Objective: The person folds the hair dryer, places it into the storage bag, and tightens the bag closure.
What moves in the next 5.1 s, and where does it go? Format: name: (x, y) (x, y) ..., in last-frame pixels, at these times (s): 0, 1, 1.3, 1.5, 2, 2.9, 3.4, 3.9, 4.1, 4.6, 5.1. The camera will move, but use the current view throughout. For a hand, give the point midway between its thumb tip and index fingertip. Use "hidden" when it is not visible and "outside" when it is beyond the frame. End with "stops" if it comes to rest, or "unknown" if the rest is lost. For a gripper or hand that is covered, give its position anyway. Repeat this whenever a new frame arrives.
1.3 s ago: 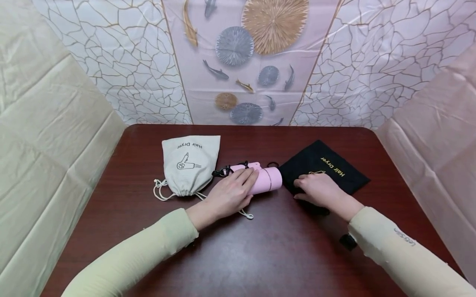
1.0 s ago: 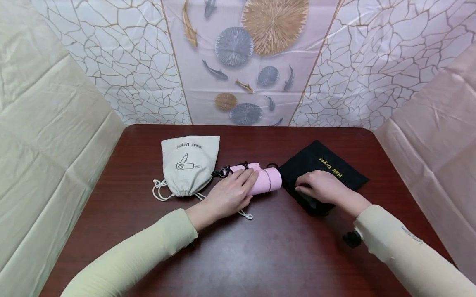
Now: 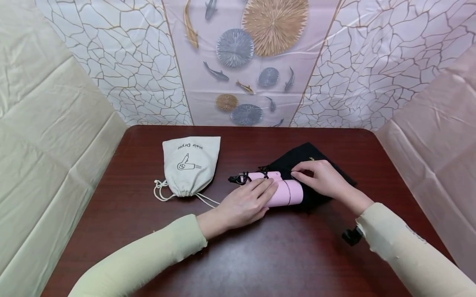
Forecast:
pink folded hair dryer: (274, 188) (272, 182) (272, 183) (273, 185) (271, 189) (252, 193) (267, 197) (268, 190) (269, 187) (272, 186) (274, 188)
black drawstring storage bag: (311, 174) (311, 174) (311, 177) (312, 179) (310, 183) (302, 184) (302, 180) (308, 179) (309, 180) (312, 180) (314, 179)
left hand: (276, 195) (275, 188) (279, 188) (279, 192) (278, 202) (256, 204) (269, 205) (271, 197) (272, 192) (277, 193) (279, 199)

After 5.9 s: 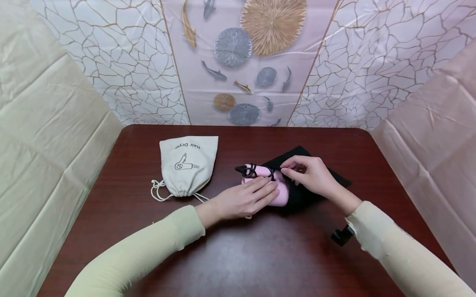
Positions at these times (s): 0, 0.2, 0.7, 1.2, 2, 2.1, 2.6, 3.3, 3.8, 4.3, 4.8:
left hand: (274, 194) (275, 189) (279, 191) (278, 194) (272, 191) (274, 190) (278, 188) (262, 175) (264, 174) stops

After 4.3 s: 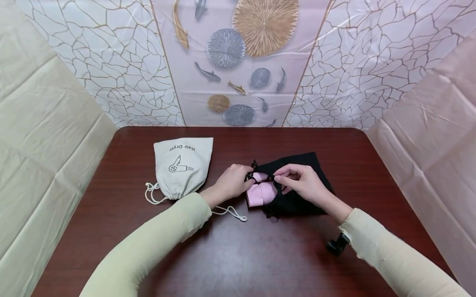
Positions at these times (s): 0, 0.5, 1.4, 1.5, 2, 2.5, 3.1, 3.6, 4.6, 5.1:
pink folded hair dryer: (266, 189) (264, 188) (266, 190) (266, 191) (268, 191) (268, 191) (268, 191) (274, 193) (267, 197) hidden
black drawstring storage bag: (297, 185) (297, 185) (294, 189) (294, 189) (294, 189) (294, 189) (296, 188) (296, 189) (283, 184) (279, 186)
left hand: (258, 175) (259, 172) (268, 174) (267, 175) (258, 173) (263, 176) (272, 179) (267, 176) (242, 174) (238, 188)
right hand: (280, 177) (277, 178) (274, 178) (275, 178) (276, 179) (276, 176) (278, 177) (282, 180) (271, 181) (282, 200)

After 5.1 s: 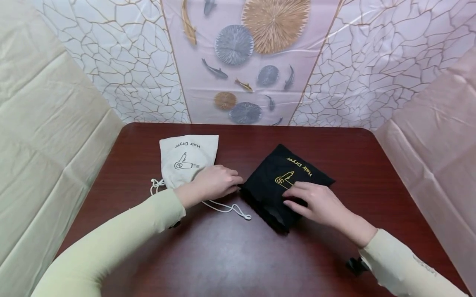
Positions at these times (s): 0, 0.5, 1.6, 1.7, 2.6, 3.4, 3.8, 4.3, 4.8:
black drawstring storage bag: (285, 186) (283, 184) (266, 165) (266, 166) (266, 165) (267, 164) (267, 162) (268, 154) (268, 161)
left hand: (244, 187) (245, 194) (244, 191) (244, 191) (246, 192) (240, 188) (235, 179) (215, 164) (208, 171)
right hand: (288, 199) (293, 206) (292, 183) (295, 184) (291, 193) (308, 198) (323, 188) (348, 177) (343, 184)

